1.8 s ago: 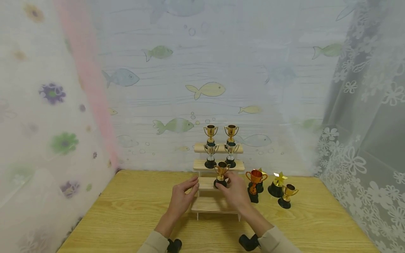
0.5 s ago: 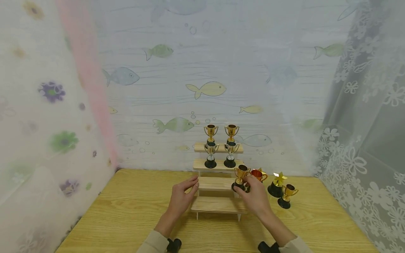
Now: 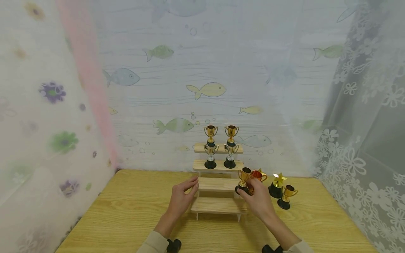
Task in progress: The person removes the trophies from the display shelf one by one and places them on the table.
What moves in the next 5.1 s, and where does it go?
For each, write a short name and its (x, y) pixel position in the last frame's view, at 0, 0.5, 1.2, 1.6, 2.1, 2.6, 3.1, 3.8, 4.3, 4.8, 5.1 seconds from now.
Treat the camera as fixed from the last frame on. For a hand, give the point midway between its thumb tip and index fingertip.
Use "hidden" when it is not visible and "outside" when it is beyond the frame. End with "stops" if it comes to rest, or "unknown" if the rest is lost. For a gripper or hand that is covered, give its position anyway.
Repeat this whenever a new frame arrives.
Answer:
small gold cup trophy: (244, 181) (248, 182) (258, 186) (263, 188) (267, 192) (267, 193) stops
right hand: (238, 186) (242, 188) (252, 191) (258, 195) (262, 198) stops

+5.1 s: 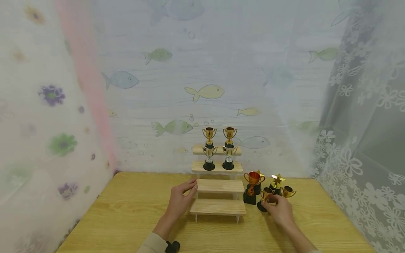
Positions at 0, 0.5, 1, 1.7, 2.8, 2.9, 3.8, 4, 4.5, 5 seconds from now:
right hand: (263, 200) (261, 193) (242, 178) (233, 165) (226, 160) stops

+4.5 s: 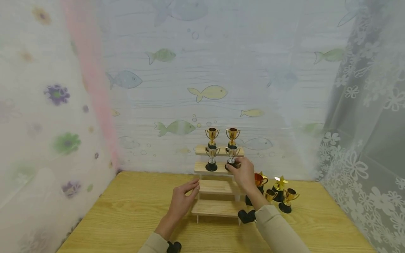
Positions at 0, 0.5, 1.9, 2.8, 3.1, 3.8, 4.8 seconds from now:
small silver cup trophy: (232, 158) (232, 158) (243, 169) (255, 192) (257, 198) (258, 206) (259, 210)
right hand: (226, 164) (226, 163) (238, 175) (251, 199) (253, 205) (254, 214) (254, 216)

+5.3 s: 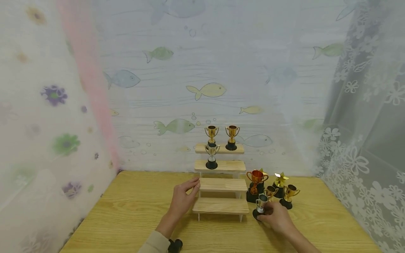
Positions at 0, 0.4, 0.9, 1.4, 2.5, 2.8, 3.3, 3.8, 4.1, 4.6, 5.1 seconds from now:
right hand: (257, 213) (262, 209) (265, 203) (264, 194) (240, 174) (234, 171) (223, 167) (216, 164) (213, 163) (211, 162) (209, 162)

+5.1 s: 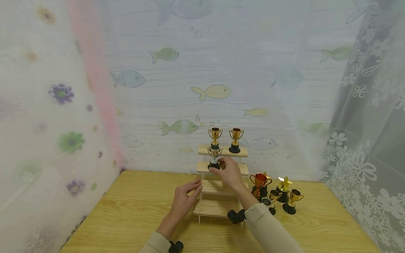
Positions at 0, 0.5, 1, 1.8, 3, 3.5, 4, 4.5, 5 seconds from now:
small silver cup trophy: (215, 159) (214, 159) (214, 158) (216, 158) (223, 160) (226, 161) (231, 162) (238, 165) (245, 167)
right hand: (212, 164) (211, 164) (210, 165) (211, 166) (218, 170) (221, 172) (226, 172) (233, 173) (240, 176)

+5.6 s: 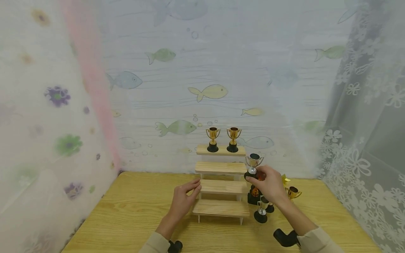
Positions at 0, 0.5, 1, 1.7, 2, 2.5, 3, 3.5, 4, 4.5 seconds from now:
small silver cup trophy: (252, 167) (262, 170) (272, 175) (278, 182) (281, 184) (285, 192) (286, 199) (283, 204) (281, 208) (281, 208)
right hand: (248, 175) (258, 178) (267, 186) (272, 189) (275, 193) (280, 203) (279, 207) (278, 212) stops

